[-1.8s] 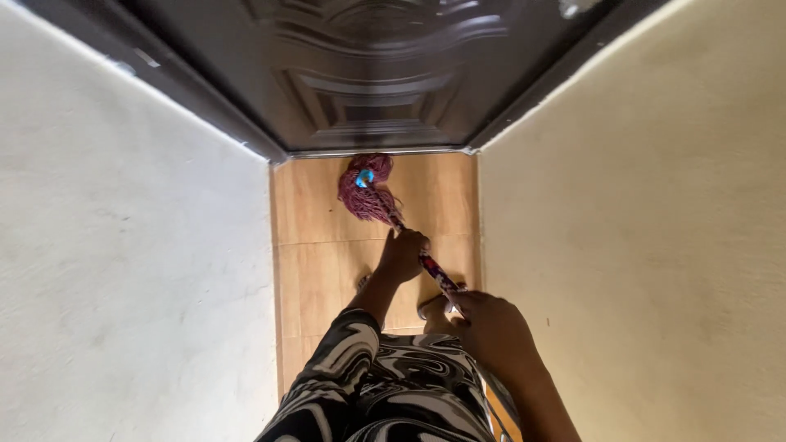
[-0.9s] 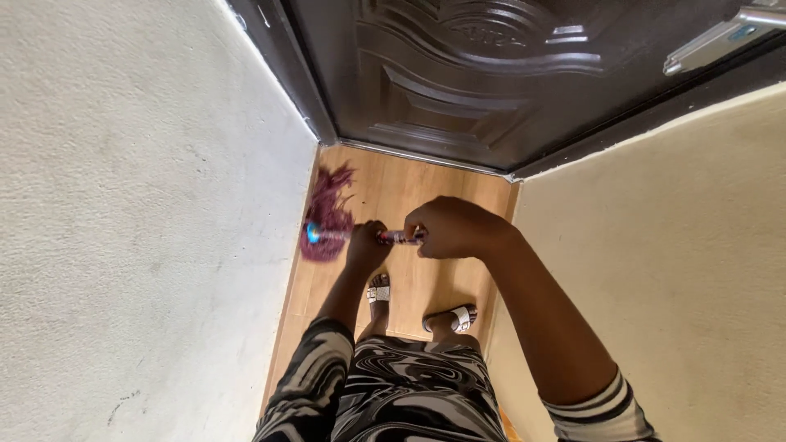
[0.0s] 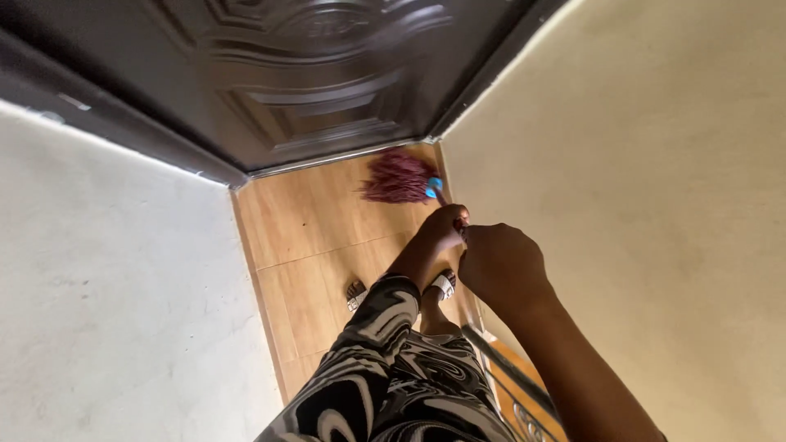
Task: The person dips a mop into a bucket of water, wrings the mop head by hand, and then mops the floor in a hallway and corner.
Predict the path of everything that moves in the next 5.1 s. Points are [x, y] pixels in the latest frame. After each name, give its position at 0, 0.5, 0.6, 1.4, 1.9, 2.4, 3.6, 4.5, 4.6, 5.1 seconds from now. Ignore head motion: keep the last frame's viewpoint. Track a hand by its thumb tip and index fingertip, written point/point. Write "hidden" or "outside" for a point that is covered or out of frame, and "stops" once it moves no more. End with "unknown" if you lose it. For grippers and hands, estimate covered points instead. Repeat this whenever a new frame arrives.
string mop with floral handle: [441, 200] [412, 231] [399, 237] [302, 271] [393, 256] [460, 226] [372, 288] [431, 263] [408, 267] [347, 297]
left hand: [467, 228]/[466, 222] [471, 257]/[465, 246] [456, 262]/[447, 251] [325, 297]/[315, 276] [426, 288]/[424, 273] [495, 258]/[485, 251] [412, 301]/[399, 304] [484, 288]/[475, 273] [454, 291]/[440, 280] [387, 330]/[384, 321]
right hand: [478, 250]/[472, 246] [520, 275]/[519, 271] [513, 283]/[502, 277] [332, 361]/[348, 358] [453, 360]/[468, 363] [548, 277]/[542, 303] [452, 371]/[459, 366] [548, 298]/[560, 284] [508, 309]/[510, 299] [411, 346]/[408, 355]

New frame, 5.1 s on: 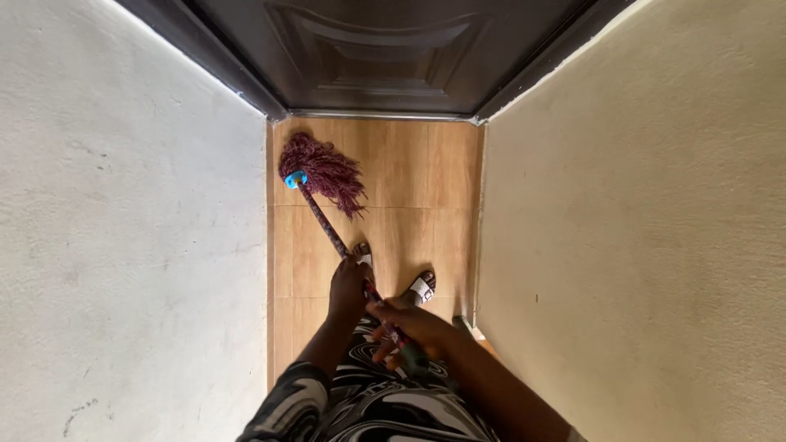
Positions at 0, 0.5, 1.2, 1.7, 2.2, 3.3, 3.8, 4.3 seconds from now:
string mop with floral handle: [335, 241] [394, 230] [472, 218] [400, 202] [317, 207] [459, 366] outside outside
left hand: [367, 286]/[366, 276] [415, 257]/[417, 250] [461, 263]/[469, 256] [427, 259]/[415, 247] [352, 247]/[347, 246] [417, 330]/[423, 315] outside outside
right hand: [379, 303]/[377, 313] [424, 307]/[424, 288] [450, 328]/[464, 301] [420, 329]/[427, 287] [364, 313]/[365, 276] outside outside outside

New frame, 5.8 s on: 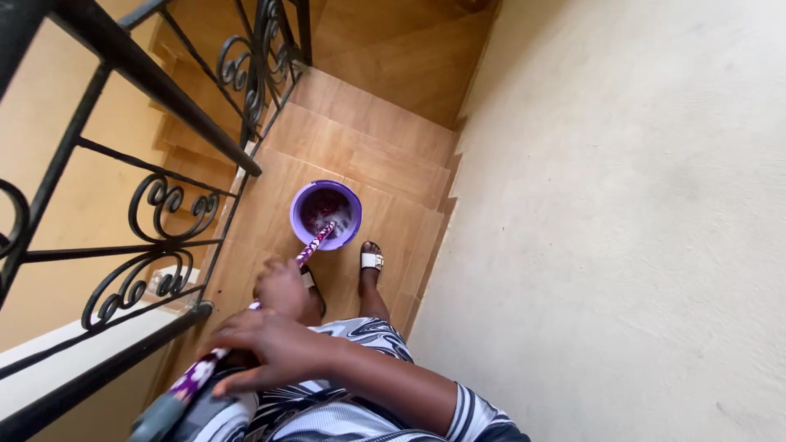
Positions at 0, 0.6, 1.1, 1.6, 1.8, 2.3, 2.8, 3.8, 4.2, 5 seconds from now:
string mop with floral handle: [301, 258] [331, 257] [327, 241] [328, 227] [327, 235] [332, 257] [326, 237] [344, 248] [337, 252] [332, 233]
left hand: [316, 304]/[300, 289] [336, 263]/[332, 272] [326, 243]/[329, 248] [309, 251]/[329, 261] [305, 213]/[339, 219] [311, 230]/[339, 213] [304, 229]/[333, 222] [334, 224]/[343, 230] [313, 222]/[320, 222] [312, 218]/[337, 211]
right hand: [228, 391]/[217, 352] [353, 240]/[357, 243] [329, 235]/[330, 235] [322, 233]/[324, 240] [318, 255]/[335, 246] [341, 223]/[341, 230] [332, 210]/[316, 208] [326, 221]/[330, 216] [325, 223]/[332, 211] [340, 203]/[311, 202]

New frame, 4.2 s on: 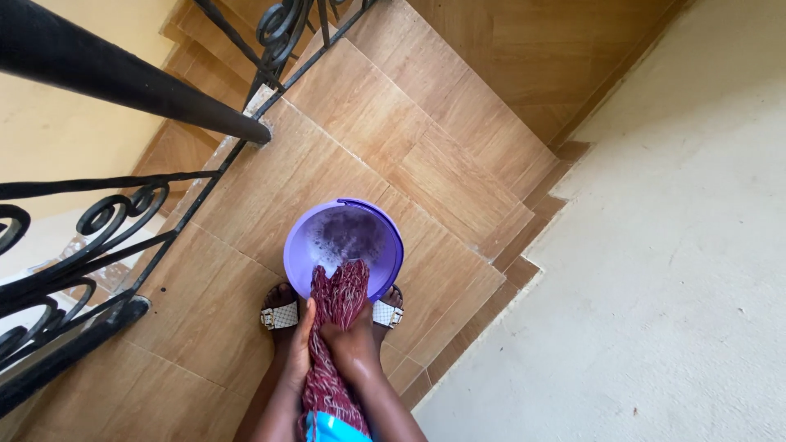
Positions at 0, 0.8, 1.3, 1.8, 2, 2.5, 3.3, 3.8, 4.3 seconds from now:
string mop with floral handle: [332, 387] [328, 419] [328, 430] [363, 415] [348, 421] [334, 437] [346, 430] [350, 393] [332, 356]
left hand: [307, 303]/[322, 289] [294, 375]/[357, 360] [336, 368]/[352, 387] [351, 343]/[351, 328] [343, 351]/[357, 353] [337, 364]/[362, 381] [356, 360]/[361, 349] [339, 316]/[345, 310] [326, 283]/[336, 302]
right hand: [326, 325]/[348, 294] [369, 342]/[311, 295] [326, 332]/[328, 311] [331, 315]/[339, 309] [327, 318]/[336, 287] [351, 305]/[333, 304] [328, 323]/[341, 312] [327, 277]/[332, 275] [374, 254]/[393, 241]

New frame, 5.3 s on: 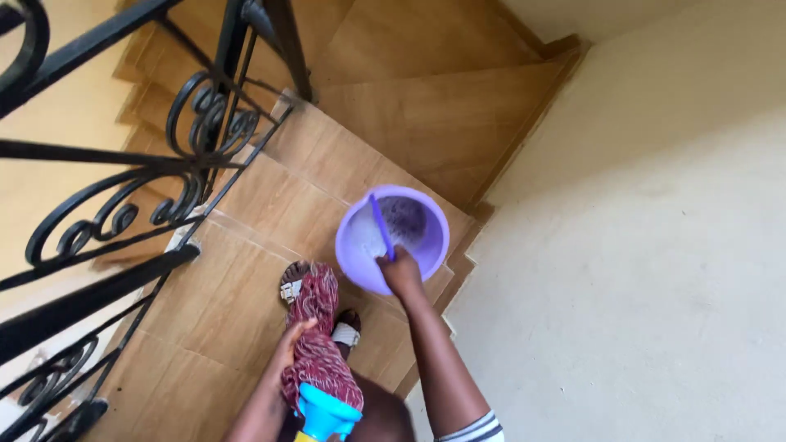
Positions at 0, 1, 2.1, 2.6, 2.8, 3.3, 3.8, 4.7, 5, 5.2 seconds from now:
string mop with floral handle: [322, 381] [381, 287] [420, 369] outside outside outside outside outside outside outside
purple plastic bucket: [392, 239] [376, 187] [371, 197] [371, 197] [371, 197] hidden hidden hidden hidden hidden
left hand: [303, 334]/[319, 342] [351, 249]/[361, 245] [340, 289]/[325, 291] outside outside outside outside outside outside outside
right hand: [378, 265]/[389, 265] [375, 199]/[375, 195] [390, 340]/[374, 284] [259, 357]/[252, 336] outside/[173, 419] outside outside outside outside outside

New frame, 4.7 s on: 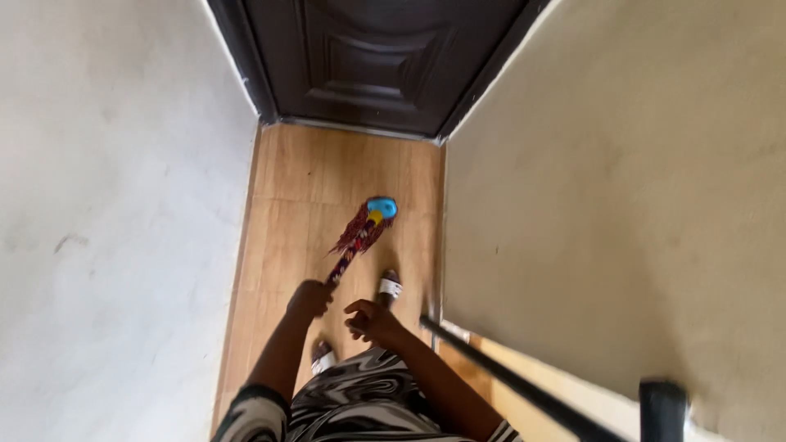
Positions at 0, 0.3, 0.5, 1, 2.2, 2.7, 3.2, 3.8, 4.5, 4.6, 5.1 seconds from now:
string mop with floral handle: [340, 268] [343, 235] [347, 235] [374, 161] [349, 61] [297, 39] [326, 26] outside [321, 64] [332, 59] [365, 36]
left hand: [340, 281]/[330, 301] [344, 261]/[333, 260] [326, 320]/[314, 315] [376, 211]/[370, 205] [381, 109]/[374, 106] [336, 91]/[327, 92] [371, 71]/[362, 73] [360, 60]/[353, 56] [364, 100]/[358, 97] [378, 97]/[372, 94] [408, 82]/[393, 83]
right hand: [347, 323]/[347, 315] [364, 256]/[362, 251] [377, 233]/[374, 232] [367, 189]/[360, 181] [403, 81]/[399, 72] [346, 39]/[348, 31] outside/[402, 12] outside [387, 51]/[381, 61] [405, 39]/[398, 51] [421, 5]/[420, 20]

